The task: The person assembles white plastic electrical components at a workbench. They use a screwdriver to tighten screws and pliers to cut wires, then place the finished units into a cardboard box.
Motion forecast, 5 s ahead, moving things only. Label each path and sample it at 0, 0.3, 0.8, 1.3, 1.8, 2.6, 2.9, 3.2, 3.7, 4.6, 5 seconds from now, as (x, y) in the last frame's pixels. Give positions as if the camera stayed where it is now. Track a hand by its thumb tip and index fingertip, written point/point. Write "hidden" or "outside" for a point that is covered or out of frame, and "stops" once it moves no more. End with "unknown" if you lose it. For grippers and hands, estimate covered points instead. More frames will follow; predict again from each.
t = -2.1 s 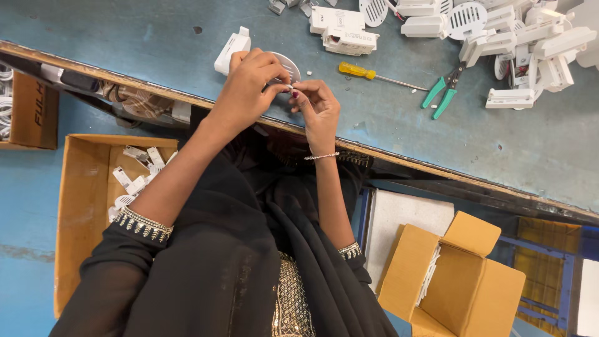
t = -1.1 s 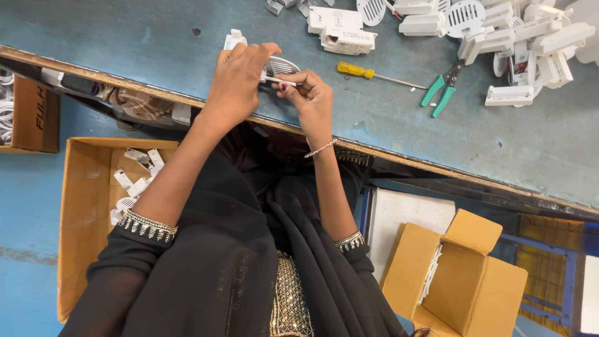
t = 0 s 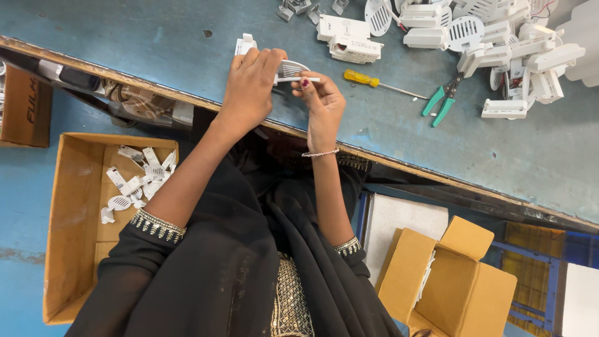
white plastic fixture with round slotted plate: (277, 66) (256, 56) (278, 62) (278, 60) (263, 75) (264, 73) (265, 72) stops
green-handled wire cutters: (445, 97) (445, 97) (445, 97) (449, 94) (363, 161) (317, 153) (318, 152) stops
thin white wire sleeve: (298, 80) (310, 78) (327, 82) (324, 86) (323, 105) (322, 107) (323, 107) (324, 105) (325, 103) (323, 110) (323, 110)
left hand: (267, 78)/(283, 56) (300, 98)/(309, 73) (315, 86)/(316, 78) (316, 90)/(312, 85) (317, 108)/(315, 107) (319, 109)/(315, 107) (319, 109)/(315, 108) (321, 108)/(318, 106) (321, 106)/(316, 104) (318, 113)/(316, 112) (319, 112)/(318, 111)
right hand: (305, 79)/(301, 73) (316, 79)/(312, 75) (358, 79)/(354, 77) (441, 87)/(454, 85) (374, 156)/(359, 130) (306, 163)/(310, 126) (307, 161)/(314, 124) (308, 162)/(314, 123) (303, 163)/(315, 122) (347, 147)/(315, 122) (329, 148)/(309, 126)

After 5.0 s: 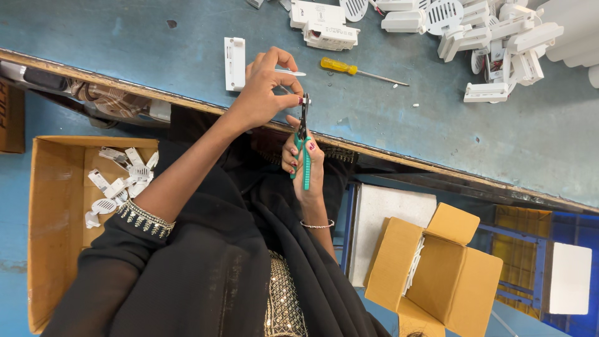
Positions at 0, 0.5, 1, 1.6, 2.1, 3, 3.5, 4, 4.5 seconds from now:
white plastic fixture with round slotted plate: (242, 66) (240, 63) (264, 53) (263, 49) (261, 51) (235, 13) (228, 12) (232, 38) (222, 34)
green-handled wire cutters: (302, 142) (401, 113) (424, 106) stops
thin white wire sleeve: (302, 100) (293, 78) (286, 58) (287, 57) (283, 55) (248, 49) (254, 40) (272, 53) (267, 55)
left hand: (298, 102)/(297, 102) (297, 92)/(297, 81) (268, 51)/(281, 7) (263, 50)/(276, 34) (260, 49)/(273, 34) (223, 21)/(241, 16) (248, 25)/(248, 22) (264, 70)/(264, 48) (263, 54)/(266, 50)
right hand: (309, 139)/(289, 118) (392, 112)/(408, 104) (310, 84)/(304, 77) (272, 55)/(274, 61) (274, 58)/(273, 61) (266, 59)/(265, 58) (277, 59)/(276, 48) (280, 57)/(283, 52) (279, 59)/(287, 42)

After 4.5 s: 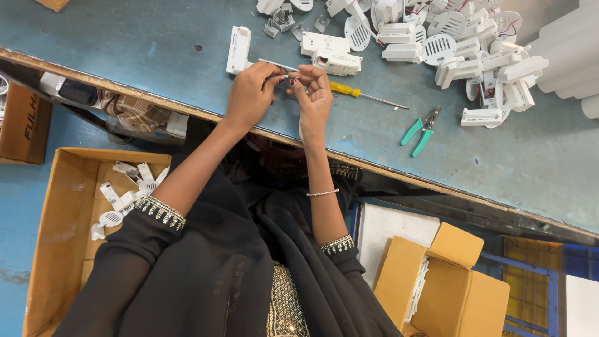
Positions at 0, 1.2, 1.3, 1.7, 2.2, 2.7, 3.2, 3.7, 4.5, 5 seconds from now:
white plastic fixture with round slotted plate: (248, 58) (250, 50) (249, 52) (241, 48) (240, 49) (246, 54) (269, 67) (281, 67) (274, 66) (274, 66)
left hand: (281, 75)/(283, 72) (262, 68)/(262, 65) (265, 69)/(264, 69) (261, 70)/(260, 70) (259, 71)/(262, 69) (263, 74)/(263, 72) (266, 75)/(266, 74) (264, 61)/(264, 69) (267, 69)/(266, 69) (267, 68)/(266, 68)
right hand: (293, 81)/(301, 67) (267, 180)/(259, 174) (269, 163)/(267, 143) (313, 112)/(321, 102) (318, 138)/(329, 130) (319, 132)/(326, 124) (304, 130)/(308, 127) (308, 133)/(311, 132) (308, 132)/(311, 131) (304, 125)/(307, 125)

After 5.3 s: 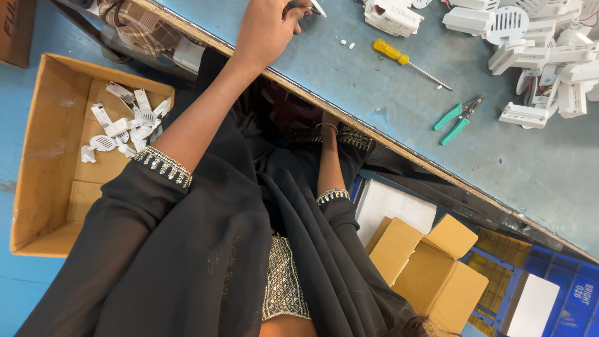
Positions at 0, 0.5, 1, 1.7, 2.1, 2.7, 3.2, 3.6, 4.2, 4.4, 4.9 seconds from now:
white plastic fixture with round slotted plate: (316, 7) (317, 9) (316, 9) (315, 7) (317, 9) (310, 3) (312, 2) (309, 3) (309, 5) (310, 4) outside
right hand: (323, 85)/(326, 86) (322, 92)/(327, 92) (322, 94)/(328, 94) (301, 106)/(320, 99) (281, 109)/(293, 92) (290, 103)/(313, 94) (279, 106)/(297, 90) (282, 104)/(300, 90) (289, 103)/(309, 96) (288, 101)/(308, 94) (324, 60)/(323, 47)

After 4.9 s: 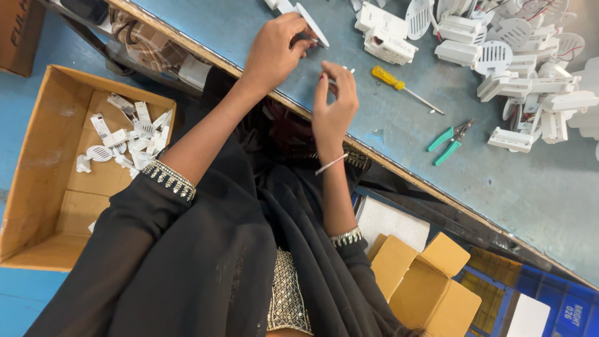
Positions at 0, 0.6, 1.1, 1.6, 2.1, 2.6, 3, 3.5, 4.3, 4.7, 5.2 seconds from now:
white plastic fixture with round slotted plate: (296, 12) outside (277, 18) (278, 10) (291, 13) (290, 25) (290, 25) (292, 21) (291, 26) (288, 24) (294, 47)
white rectangular driver module: (389, 47) (389, 47) (389, 47) (389, 47) (389, 47) (389, 47) (389, 47) (389, 47) (378, 35) (404, 69) (337, 98)
left hand: (312, 40)/(312, 36) (308, 37)/(313, 31) (316, 56)/(315, 50) (319, 50)/(320, 39) (329, 39)/(325, 40) (328, 41)/(325, 38) (330, 44)/(321, 38) (329, 33)/(328, 36) (324, 48)/(319, 46) (319, 44)/(313, 41) (323, 77)/(319, 72)
right hand: (324, 77)/(324, 66) (320, 41)/(318, 35) (331, 54)/(327, 48) (333, 48)/(329, 46) (352, 38)/(350, 39) (335, 47)/(330, 49) (332, 50)/(330, 54) (329, 52)/(329, 57) (374, 46)/(383, 18) (407, 74)/(439, 65) (368, 98)/(380, 95)

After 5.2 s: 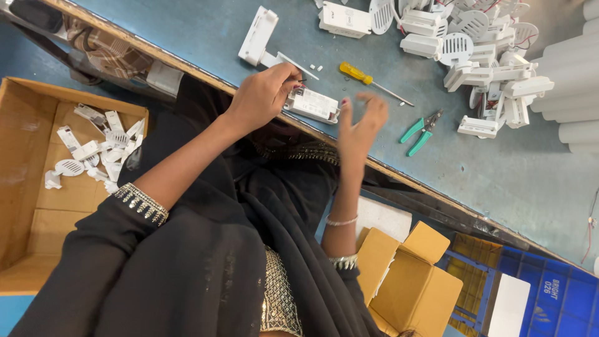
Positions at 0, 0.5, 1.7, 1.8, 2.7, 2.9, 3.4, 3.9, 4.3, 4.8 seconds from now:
yellow-handled screwdriver: (375, 83) (434, 70) (362, 97) (361, 96) (359, 88) (359, 90) (370, 93) (366, 94) (363, 92) (356, 84)
left hand: (299, 83)/(294, 79) (293, 85)/(291, 79) (288, 88)/(298, 78) (288, 88)/(299, 78) (287, 90)/(299, 79) (290, 87)/(300, 83) (295, 86)/(298, 80) (299, 90)/(298, 82) stops
right hand: (345, 103)/(357, 99) (437, 63)/(462, 53) (434, 98)/(393, 119) (434, 96)/(393, 117) (433, 75)/(392, 102) (433, 78)/(390, 105) (439, 86)/(409, 109) (443, 77)/(410, 108) (433, 71)/(405, 105) (418, 50)/(401, 86)

